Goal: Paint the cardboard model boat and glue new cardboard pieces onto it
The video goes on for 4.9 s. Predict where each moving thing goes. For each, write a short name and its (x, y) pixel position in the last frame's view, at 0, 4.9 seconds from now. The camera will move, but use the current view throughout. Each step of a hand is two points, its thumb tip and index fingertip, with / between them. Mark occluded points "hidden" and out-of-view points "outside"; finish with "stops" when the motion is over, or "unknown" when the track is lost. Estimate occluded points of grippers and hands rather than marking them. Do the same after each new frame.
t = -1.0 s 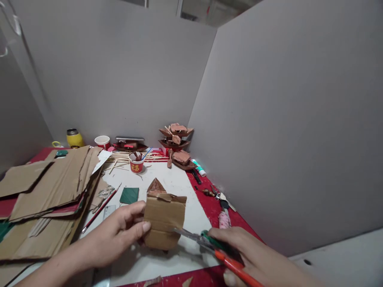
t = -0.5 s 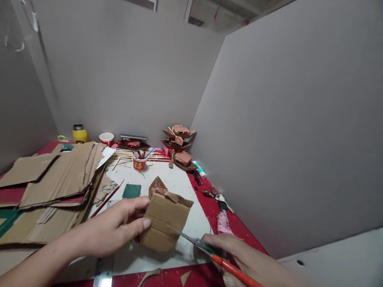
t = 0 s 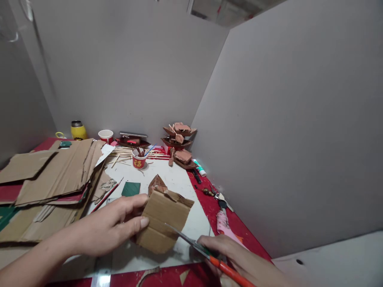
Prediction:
scissors with orange and green handles: (206, 254) (195, 211)
small corrugated cardboard piece: (159, 235) outside
plain cardboard offcut: (169, 207) (119, 205)
left hand: (152, 218)/(166, 212) outside
right hand: (218, 286)/(208, 267) (183, 215)/(189, 224)

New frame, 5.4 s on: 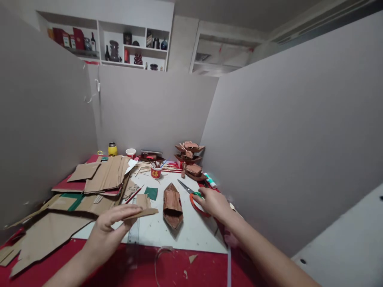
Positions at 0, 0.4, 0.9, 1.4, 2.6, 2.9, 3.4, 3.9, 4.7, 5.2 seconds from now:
small corrugated cardboard piece: (141, 214) (187, 212) (176, 220) (179, 224) (178, 233) (178, 235) (183, 241) (184, 245) (175, 230) (168, 224)
left hand: (132, 218)/(139, 211) (166, 220)/(187, 212) (178, 218)/(178, 214) (179, 222)/(179, 222) (185, 236)/(186, 214) (186, 238)/(186, 214) (186, 245)/(186, 216) (184, 235)/(188, 224) (183, 230)/(188, 218) (175, 221)/(181, 215)
right hand: (193, 194)/(194, 192) (196, 213)/(186, 225) (185, 217)/(181, 230) (189, 220)/(186, 236) (186, 227)/(188, 244) (187, 225)/(188, 244) (184, 233)/(192, 244) (181, 238)/(186, 250) (181, 230)/(179, 241) (184, 223)/(185, 244)

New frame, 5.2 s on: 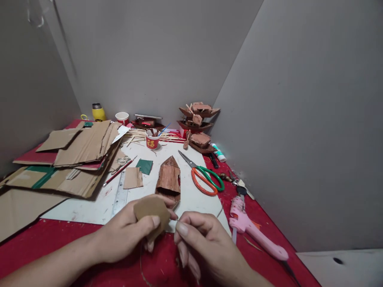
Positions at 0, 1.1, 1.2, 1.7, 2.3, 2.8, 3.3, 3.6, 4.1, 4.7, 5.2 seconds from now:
small corrugated cardboard piece: (152, 217) (163, 239) (163, 239) (163, 239) (164, 243) (164, 244) (163, 244) (166, 245) (164, 242) (163, 242) (165, 231)
left hand: (161, 215)/(173, 203) (161, 245)/(175, 220) (160, 245)/(175, 220) (160, 249)/(175, 223) (157, 247)/(170, 216) (159, 249)/(172, 219) (158, 245)/(168, 221) (154, 246)/(167, 216) (161, 246)/(170, 238) (153, 244)/(164, 233) (165, 265)/(178, 212)
right hand: (175, 219)/(174, 241) (159, 244)/(165, 260) (160, 243)/(164, 259) (155, 249)/(166, 262) (164, 249)/(172, 268) (162, 247)/(172, 268) (162, 247)/(172, 267) (166, 250)/(178, 268) (165, 245)/(172, 262) (159, 239)/(171, 258) (169, 227)/(175, 249)

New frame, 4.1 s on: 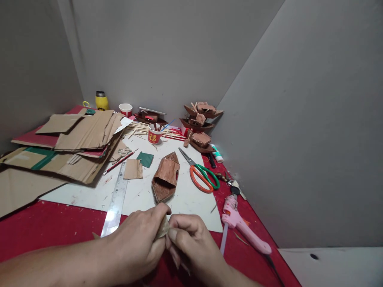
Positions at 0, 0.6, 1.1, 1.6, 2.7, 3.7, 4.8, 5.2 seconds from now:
small corrugated cardboard piece: (163, 229) (162, 229) (166, 218) (165, 217) (143, 171) (180, 184) (166, 176) (172, 176)
left hand: (159, 232)/(168, 226) (152, 231)/(162, 222) (165, 248)/(178, 203) (170, 216)/(170, 234) (151, 172)/(152, 174) (167, 199)/(159, 202) (157, 167)/(158, 173) (162, 177)/(169, 180)
right hand: (165, 231)/(171, 247) (159, 225)/(170, 243) (171, 215)/(174, 235) (171, 223)/(173, 245) outside (186, 189)/(184, 192) (178, 177)/(173, 176) (178, 180)/(179, 166)

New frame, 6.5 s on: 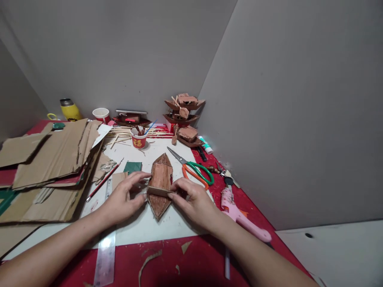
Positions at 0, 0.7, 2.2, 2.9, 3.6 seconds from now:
small corrugated cardboard piece: (159, 191) (161, 191) hidden hidden (124, 178)
pink hot glue gun: (238, 215) (238, 215) (231, 228) (197, 236) (188, 234)
brown cardboard model boat: (160, 184) (160, 184) (160, 185) (166, 191) (165, 191)
left hand: (146, 193)/(153, 177) (152, 188)/(157, 182) (163, 162)/(162, 163) (160, 170)/(152, 176) (160, 170)/(154, 175)
right hand: (171, 192)/(173, 197) (171, 193)/(173, 198) (217, 236)/(202, 207) (189, 245)/(205, 241) (182, 238)/(194, 238)

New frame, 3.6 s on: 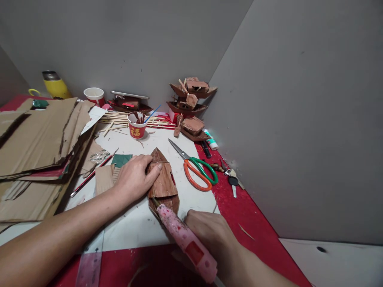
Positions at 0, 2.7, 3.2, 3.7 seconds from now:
pink hot glue gun: (187, 241) (214, 238) (207, 241) hidden
right hand: (179, 245)/(194, 246) (198, 236)/(188, 218) (190, 245)/(204, 251) unknown

